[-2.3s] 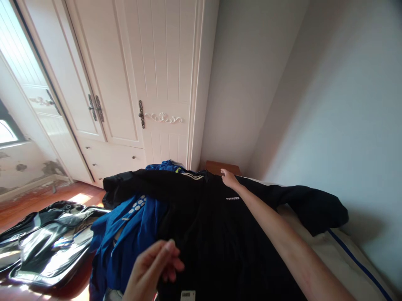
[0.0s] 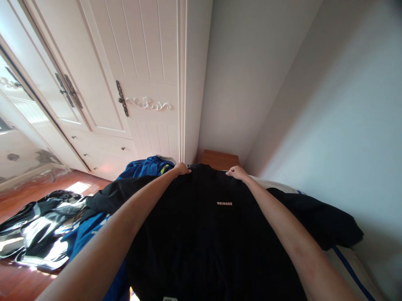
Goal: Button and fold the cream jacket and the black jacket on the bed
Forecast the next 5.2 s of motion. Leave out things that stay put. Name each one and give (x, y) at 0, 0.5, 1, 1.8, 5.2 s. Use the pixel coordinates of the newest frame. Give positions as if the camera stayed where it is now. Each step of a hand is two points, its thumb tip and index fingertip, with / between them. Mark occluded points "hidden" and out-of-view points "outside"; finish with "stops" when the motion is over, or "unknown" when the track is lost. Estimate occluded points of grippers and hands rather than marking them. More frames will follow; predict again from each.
black jacket with white stripes: (201, 234) (205, 246) (209, 280) outside (203, 226)
right hand: (224, 173)/(229, 176) (271, 200)/(256, 188) (241, 205)/(237, 217) (265, 243)/(265, 199) unknown

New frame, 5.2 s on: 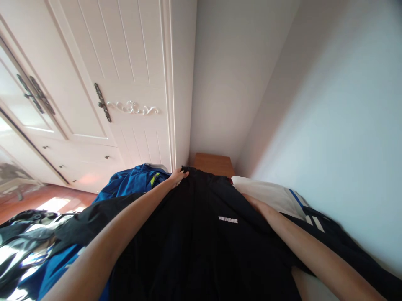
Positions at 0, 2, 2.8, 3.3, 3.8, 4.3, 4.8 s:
left hand: (194, 173)/(189, 173) (185, 189)/(184, 183) (193, 175)/(189, 175) (193, 175)/(186, 179) (190, 178)/(184, 182) (185, 180)/(185, 176) (191, 171)/(189, 176)

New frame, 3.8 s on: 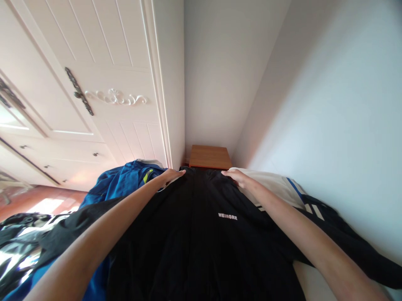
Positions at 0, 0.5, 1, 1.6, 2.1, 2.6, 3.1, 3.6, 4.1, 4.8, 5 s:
black jacket with white stripes: (201, 236) (201, 237) (202, 234) (203, 233) (201, 236) (192, 240) (188, 239) (190, 239) (190, 239) (199, 234) (198, 235)
left hand: (186, 173)/(180, 177) (181, 176)/(180, 171) (187, 165)/(185, 170) (197, 170)/(195, 162) (189, 178)/(189, 171) (168, 194)/(167, 184) (153, 191)/(151, 196) (160, 191)/(151, 194) (162, 181)/(153, 192) unknown
right hand: (220, 173)/(225, 177) (226, 179)/(229, 174) (218, 173)/(220, 175) (214, 170)/(213, 163) (215, 181)/(217, 172) (184, 177)/(188, 171) (193, 169)/(193, 170) (190, 169)/(193, 171) (193, 167)/(194, 170) (228, 176)/(222, 175) (228, 174)/(223, 172)

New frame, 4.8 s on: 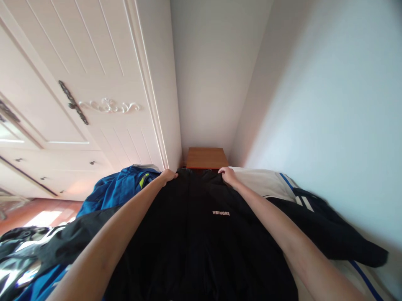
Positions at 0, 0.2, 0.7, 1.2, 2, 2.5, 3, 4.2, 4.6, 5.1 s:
black jacket with white stripes: (198, 234) (197, 234) (196, 233) (197, 234) (199, 242) (208, 238) (209, 232) (203, 247) (200, 253) (200, 247)
right hand: (223, 175)/(218, 174) (223, 173)/(218, 171) (217, 171)/(211, 166) (210, 178)/(212, 172) (250, 213)/(252, 202) (280, 201)/(281, 205) (293, 208)/(311, 209) (326, 217)/(329, 222) (389, 192)/outside (257, 189)/(251, 179)

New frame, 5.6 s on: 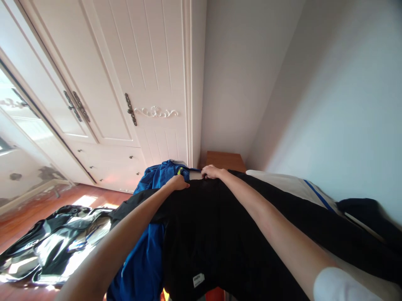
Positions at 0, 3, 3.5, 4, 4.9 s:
black jacket with white stripes: (223, 232) (235, 231) (239, 233) (243, 234) (259, 238)
right hand: (206, 178)/(202, 178) outside/(389, 240) outside/(370, 293) outside outside

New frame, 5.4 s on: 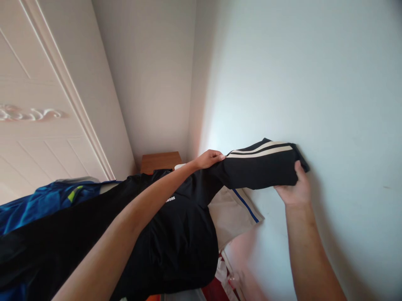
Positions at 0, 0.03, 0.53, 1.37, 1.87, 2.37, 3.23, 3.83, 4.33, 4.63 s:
black jacket with white stripes: (160, 234) (159, 235) (151, 243) (147, 231) (151, 228) (154, 226) (154, 228) (151, 228) (139, 238) (121, 258)
left hand: (226, 156)/(221, 163) (225, 155)/(220, 162) (183, 183)/(181, 176) (163, 180)/(164, 177) (157, 168)/(157, 167) (158, 166)/(156, 173) (153, 163)/(153, 167) (165, 199)/(168, 185) (167, 194)/(168, 186) (170, 194)/(170, 187)
right hand: (300, 160)/(284, 156) (298, 159)/(287, 154) (282, 123)/(295, 115) (247, 154)/(244, 148) (191, 178)/(193, 179) (183, 167)/(185, 172) (172, 171)/(176, 175) (236, 178)/(233, 172) (252, 141)/(253, 141) (262, 72)/(271, 72)

